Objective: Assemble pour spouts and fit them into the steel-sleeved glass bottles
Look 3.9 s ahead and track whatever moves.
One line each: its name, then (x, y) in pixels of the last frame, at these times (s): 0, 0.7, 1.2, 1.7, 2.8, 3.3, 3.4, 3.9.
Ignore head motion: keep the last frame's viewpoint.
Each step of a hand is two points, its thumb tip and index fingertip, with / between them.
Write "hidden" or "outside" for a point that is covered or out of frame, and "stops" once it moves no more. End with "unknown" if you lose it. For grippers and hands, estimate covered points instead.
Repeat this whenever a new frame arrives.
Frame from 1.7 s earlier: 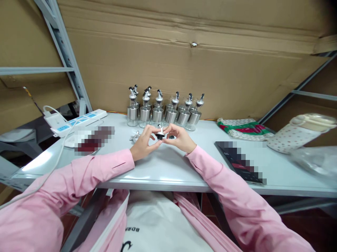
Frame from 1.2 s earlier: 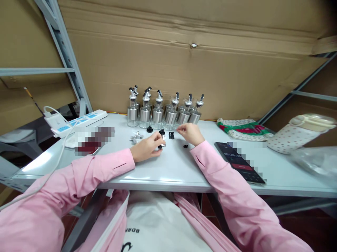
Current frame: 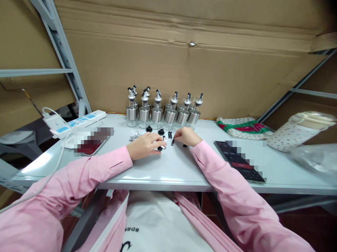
steel pour spout with black stopper: (162, 146) (163, 144) (164, 144) (161, 139) (161, 137) (159, 135) (159, 135) (164, 143)
black spout lever: (173, 141) (168, 134) (168, 134) (168, 133) (163, 130) (163, 130) (163, 130) (167, 134)
left hand: (161, 153)/(164, 146) (162, 151)/(166, 143) (163, 149)/(166, 143) (161, 147)/(164, 139) (161, 145)/(162, 137) (160, 144)/(161, 135) (160, 144)/(161, 135) (162, 152)/(164, 142)
right hand: (177, 139)/(175, 139) (167, 135)/(165, 131) (168, 134)/(166, 132) (168, 132)/(164, 129) (165, 134)/(162, 128) (164, 133)/(160, 130) (164, 134)/(162, 130) (171, 136)/(163, 138)

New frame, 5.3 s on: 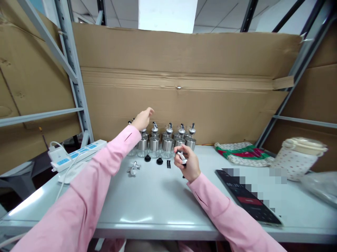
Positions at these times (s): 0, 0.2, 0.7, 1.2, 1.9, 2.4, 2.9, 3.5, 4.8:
steel pour spout with black stopper: (182, 157) (184, 156) (187, 153) (185, 150) (182, 145) (157, 148) (156, 158) (155, 163) (151, 121)
black spout lever: (179, 151) (181, 149) (183, 148) (182, 144) (170, 141) (160, 138) (159, 146) (159, 150) (149, 114)
steel-sleeved glass bottle: hidden hidden hidden (155, 126) (160, 163) (155, 183) (155, 186) (157, 189) (154, 145)
left hand: (147, 119)/(153, 115) (149, 124)/(154, 122) (152, 126)/(156, 126) (156, 115)/(155, 114) (165, 131)/(162, 133) (159, 164)/(151, 153) (163, 176)/(155, 151) (161, 177)/(156, 161) (156, 142)/(161, 139)
right hand: (181, 144)/(176, 152) (184, 143)/(179, 150) (187, 145)/(182, 144) (186, 142)/(184, 142) (184, 144)/(181, 137) (164, 151)/(156, 144) (166, 162)/(157, 153) (165, 170)/(159, 160) (186, 143)/(189, 138)

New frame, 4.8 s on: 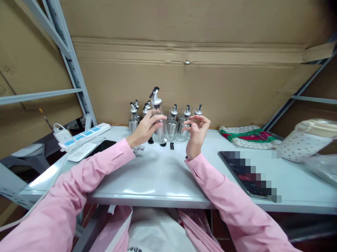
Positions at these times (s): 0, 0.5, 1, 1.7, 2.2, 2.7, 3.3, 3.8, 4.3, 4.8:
steel pour spout with black stopper: (156, 99) (161, 105) (156, 106) stops
black spout lever: (153, 92) (161, 100) hidden hidden hidden hidden hidden hidden hidden hidden
steel pour spout: (140, 148) (140, 148) (140, 148) (140, 148) (144, 149) (152, 150) (159, 152) (159, 155) stops
left hand: (161, 124)/(166, 120) (164, 122)/(165, 119) (160, 127)/(164, 123) (146, 159)/(146, 142) (147, 153)/(150, 146) (154, 151)/(147, 155) (158, 163)/(163, 157) (158, 166)/(163, 160) stops
right hand: (193, 123)/(196, 119) (189, 124)/(191, 120) (187, 124)/(189, 121) (184, 126)/(183, 125) (191, 121)/(190, 120) (155, 156)/(155, 151) (163, 148)/(163, 149) (188, 157)/(187, 156) (185, 156)/(182, 154) (188, 152)/(186, 151)

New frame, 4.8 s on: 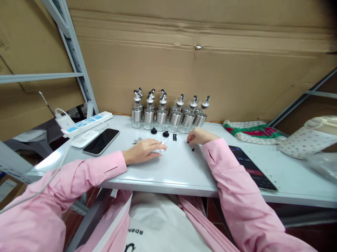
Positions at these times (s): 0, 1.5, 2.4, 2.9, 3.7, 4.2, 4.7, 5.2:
steel pour spout: (163, 144) (163, 143) (165, 143) (164, 145) (174, 128) (175, 131) (170, 142) (168, 135)
small black spout cap: (188, 142) (169, 138) (169, 140) (169, 142) hidden hidden hidden hidden
black rubber stopper: (165, 134) (165, 134) (165, 134) (165, 134) (165, 134) (161, 138) (158, 146) (161, 142)
left hand: (161, 155)/(166, 149) (161, 155)/(165, 149) (160, 154)/(167, 150) (160, 156)/(168, 152) (158, 153)/(165, 144) (157, 146)/(161, 135) (158, 150)/(161, 148) (157, 147)/(160, 145)
right hand: (191, 144)/(188, 143) (170, 143)/(171, 138) (170, 140)/(163, 137) (170, 142)/(163, 143) (178, 120)/(175, 125) (174, 123)/(170, 129) (166, 132)/(165, 138) (168, 128)/(166, 131)

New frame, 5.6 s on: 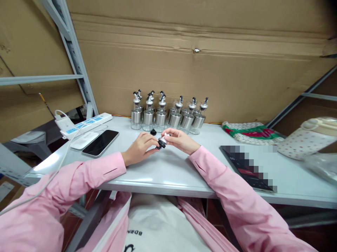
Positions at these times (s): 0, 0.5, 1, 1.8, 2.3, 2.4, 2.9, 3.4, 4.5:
steel pour spout: (165, 139) (164, 142) (163, 146) (160, 142) (163, 142) stops
black rubber stopper: (161, 144) (160, 147) (159, 151) (157, 150) (158, 147) stops
left hand: (158, 150)/(158, 147) (159, 154)/(164, 141) (158, 157)/(163, 146) (157, 155)/(159, 146) (156, 152)/(162, 143) (156, 152)/(162, 144) (156, 149)/(161, 139) (155, 150)/(161, 146) (159, 152)/(164, 141)
right hand: (165, 137)/(163, 135) (164, 141)/(164, 139) (163, 146)/(161, 142) (160, 147)/(157, 140) (159, 148)/(159, 143) (159, 148)/(159, 144) (160, 146)/(159, 141) (160, 147)/(159, 144) (162, 156)/(161, 142)

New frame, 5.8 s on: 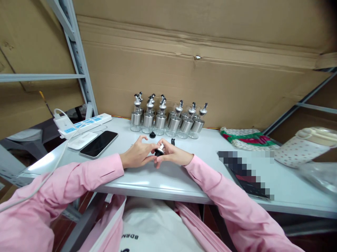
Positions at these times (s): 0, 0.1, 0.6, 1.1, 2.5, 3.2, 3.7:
steel pour spout: (161, 148) (161, 148) (161, 142) (159, 143) (156, 152) (156, 143) (157, 143)
black rubber stopper: (158, 153) (158, 153) (158, 145) (157, 145) (155, 155) (154, 149) (156, 148)
left hand: (157, 156)/(159, 149) (156, 155)/(159, 149) (155, 149)/(160, 141) (157, 150)/(158, 143) (152, 158)/(152, 156) (157, 156)/(162, 145) (157, 154)/(159, 146)
right hand: (157, 160)/(159, 149) (157, 159)/(159, 149) (158, 151)/(155, 135) (160, 151)/(159, 141) (160, 160)/(158, 152) (157, 150)/(158, 145) (167, 137)/(165, 136)

